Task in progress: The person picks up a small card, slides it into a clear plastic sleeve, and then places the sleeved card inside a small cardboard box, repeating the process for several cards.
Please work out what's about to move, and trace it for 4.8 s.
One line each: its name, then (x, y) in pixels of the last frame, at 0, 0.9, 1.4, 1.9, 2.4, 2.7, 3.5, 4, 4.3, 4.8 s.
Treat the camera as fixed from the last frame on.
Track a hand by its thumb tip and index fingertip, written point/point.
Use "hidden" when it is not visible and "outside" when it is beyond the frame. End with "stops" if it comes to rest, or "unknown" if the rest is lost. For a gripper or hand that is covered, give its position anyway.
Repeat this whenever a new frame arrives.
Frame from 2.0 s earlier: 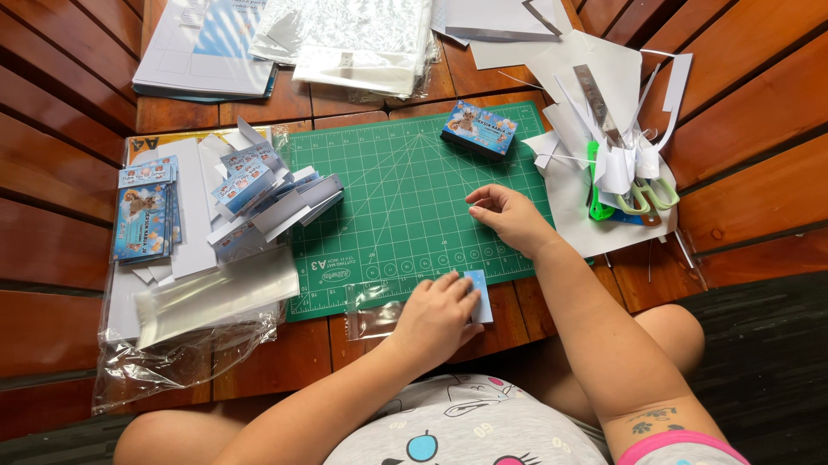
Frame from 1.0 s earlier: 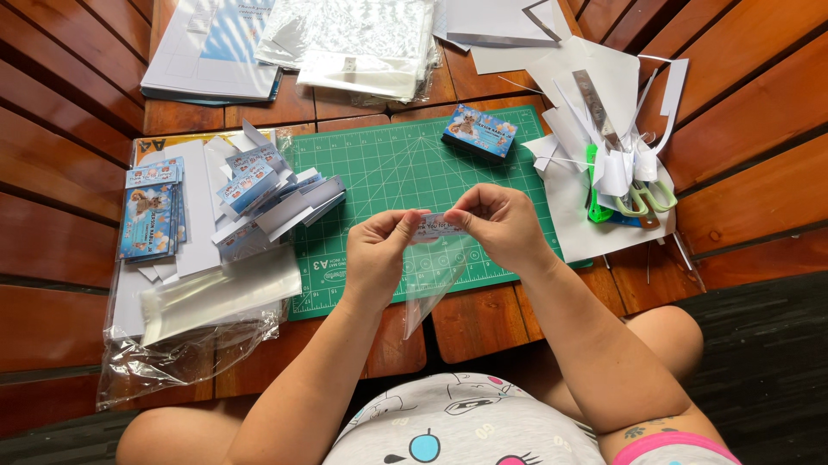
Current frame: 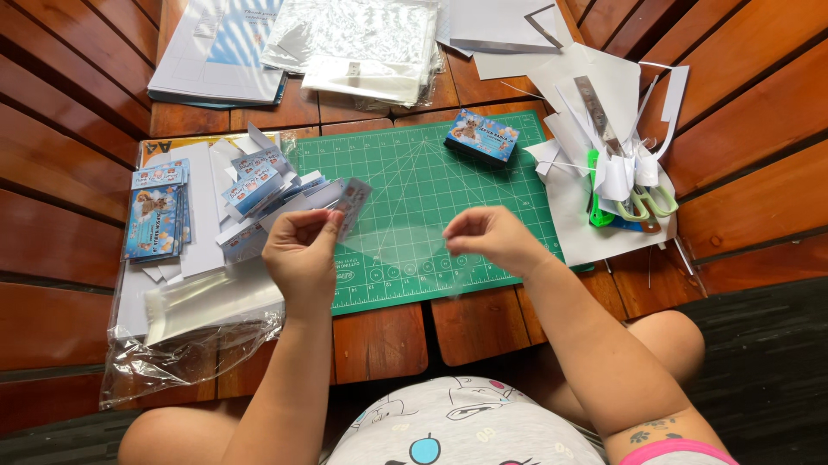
clear plastic sleeve with blue header: (391, 243) (389, 268) (397, 258) (399, 262) (400, 261) (395, 261) stops
blue printed card with black back: (483, 133) (483, 133) (478, 132) (476, 131) (478, 128) (480, 128) (457, 215) stops
left hand: (340, 213)/(326, 212) (429, 230)/(427, 229) (429, 230)/(429, 222) (433, 235)/(429, 235) (431, 237)/(426, 232) (427, 233)/(424, 231) (426, 227)/(420, 218) stops
right hand: (447, 250)/(443, 234) (433, 229)/(432, 206) (487, 143)/(493, 123) (485, 158)/(492, 126) (486, 153)/(492, 128) (489, 146)/(491, 101) (488, 214)/(499, 193) (490, 219)/(499, 197) (489, 216)/(495, 193) (487, 216)/(492, 193)

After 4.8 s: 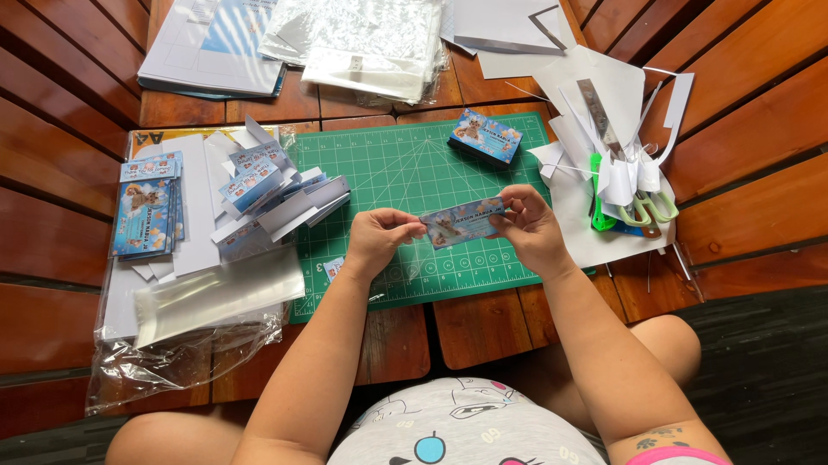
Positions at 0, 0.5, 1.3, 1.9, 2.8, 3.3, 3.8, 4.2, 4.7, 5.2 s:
clear plastic sleeve with blue header: (396, 264) (409, 272) (410, 305) (417, 280) (429, 253) stops
blue printed card with black back: (463, 222) (458, 211) (442, 226) (433, 245) (437, 232) (437, 232) (438, 240) (438, 245) stops
left hand: (426, 226)/(420, 219) (438, 228)/(434, 213) (416, 221)/(412, 222) (420, 199)/(415, 205) (440, 236)/(435, 237) (443, 234)/(437, 235) (448, 236)/(444, 234) stops
right hand: (493, 219)/(499, 197) (481, 196)/(484, 175) (462, 200)/(460, 188) (446, 201)/(438, 204) (453, 211)/(458, 194) (455, 210)/(460, 195) (455, 215)/(461, 204) (446, 218)/(449, 204) stops

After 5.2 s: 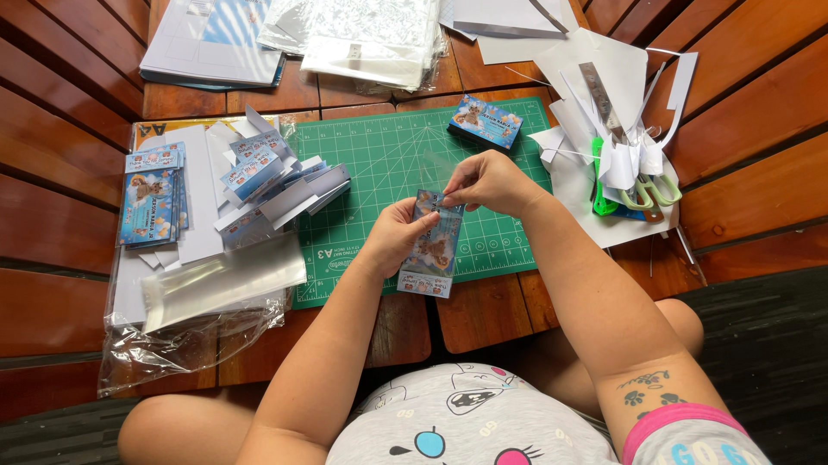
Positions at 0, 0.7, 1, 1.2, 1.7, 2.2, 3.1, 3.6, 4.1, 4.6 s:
clear plastic sleeve with blue header: (433, 232) (434, 232) (434, 232) (433, 227) (447, 194) (437, 207) stops
blue printed card with black back: (435, 232) (434, 236) (434, 237) (433, 233) (443, 184) (438, 204) stops
left hand: (448, 214)/(443, 213) (450, 216)/(444, 217) (450, 215)/(444, 215) (448, 214)/(444, 209) (429, 192)/(455, 190) (446, 242)/(448, 228) (447, 250)/(448, 227) stops
right hand: (444, 205)/(448, 192) (446, 205)/(446, 194) (445, 205)/(445, 196) (444, 201)/(439, 151) (460, 215)/(463, 209) (460, 269)/(453, 262) (446, 276)/(450, 278) (452, 280)/(453, 281) (674, 143)/(673, 143) (690, 171)/(678, 148)

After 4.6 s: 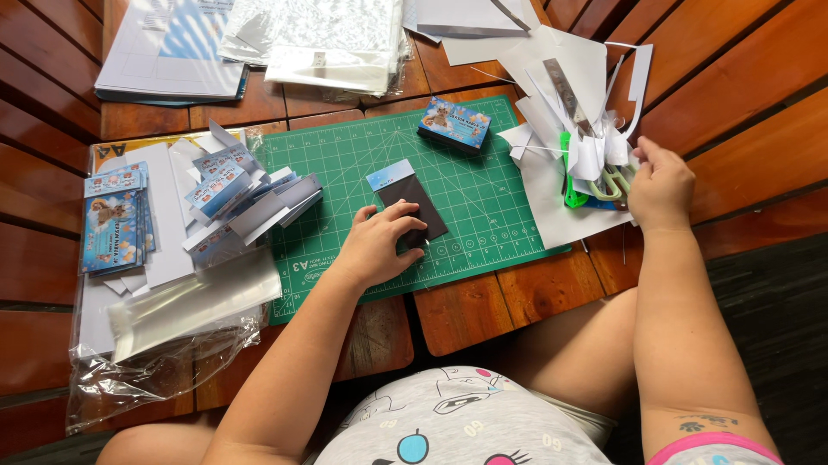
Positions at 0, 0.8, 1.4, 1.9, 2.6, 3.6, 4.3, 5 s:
left hand: (419, 255)/(424, 231) (419, 239)/(412, 237) (414, 235)/(399, 235) (405, 264)/(406, 240) (411, 208)/(405, 187) (427, 226)/(400, 219) (408, 236)/(398, 228) (407, 235)/(397, 229)
right hand: (652, 161)/(640, 139) (463, 246)/(449, 216) (435, 223)/(438, 218) (438, 253)/(441, 249) (434, 243)/(438, 242) (430, 238)/(435, 233) (441, 232)/(442, 189) (432, 237)/(434, 233)

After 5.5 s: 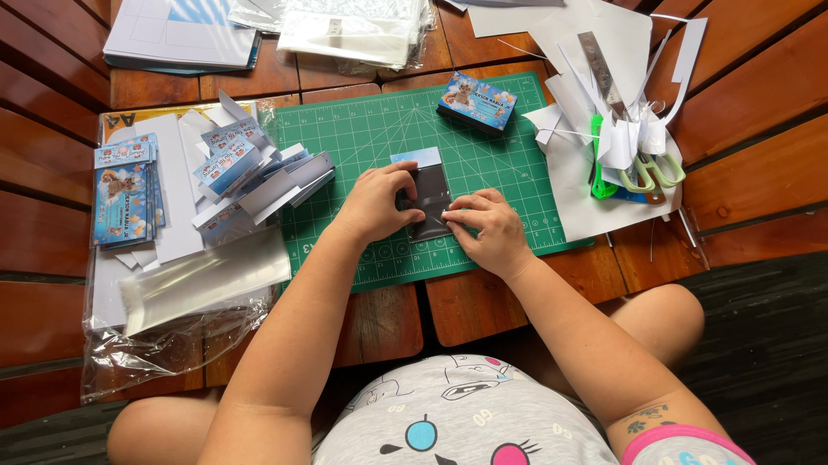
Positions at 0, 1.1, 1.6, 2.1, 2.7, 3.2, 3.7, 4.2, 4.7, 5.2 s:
left hand: (422, 219)/(411, 200) (422, 219)/(414, 192) (421, 219)/(413, 191) (415, 218)/(431, 189) (414, 216)/(396, 205) (419, 215)/(409, 216) (421, 212)/(413, 213) (418, 209)/(414, 204) (414, 218)/(430, 205) (431, 257)/(425, 207)
right hand: (448, 220)/(446, 218) (451, 207)/(447, 180) (443, 210)/(437, 187) (443, 194)/(442, 182) (443, 195)/(442, 190) (442, 196)/(440, 191) (441, 195)/(438, 190) (442, 195)/(435, 186) (443, 196)/(438, 178) (432, 234)/(426, 205)

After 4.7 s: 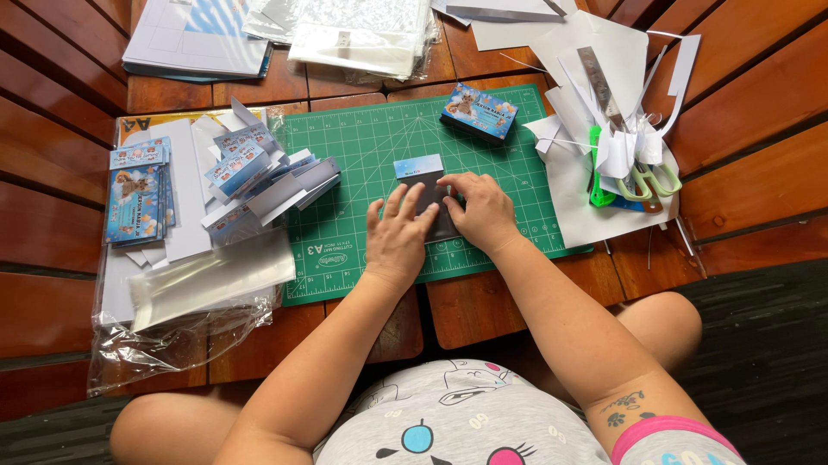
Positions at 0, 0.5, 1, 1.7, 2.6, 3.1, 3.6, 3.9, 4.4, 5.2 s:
clear plastic sleeve with blue header: (427, 199) (425, 195) (426, 195) (428, 211) (121, 156) (136, 181) (124, 199) stops
blue printed card with black back: (430, 205) (427, 200) (428, 200) (428, 216) (133, 171) (135, 193) (124, 210) stops
left hand: (417, 223)/(433, 211) (433, 261)/(428, 212) (468, 249)/(459, 203) (453, 296)/(457, 267) (172, 206)/(117, 192) (176, 214)/(139, 206) (212, 217)/(197, 204) (252, 228)/(247, 219) (299, 281)/(272, 263) (217, 245)/(214, 258)
right hand: (446, 203)/(441, 184) (434, 239)/(429, 211) (479, 187)/(466, 188) (427, 183)/(436, 168) (424, 208)/(415, 187) (542, 414)/(514, 393) (770, 375)/(686, 336) (555, 164)/(543, 160) (606, 208)/(593, 197) (641, 320)/(621, 263)

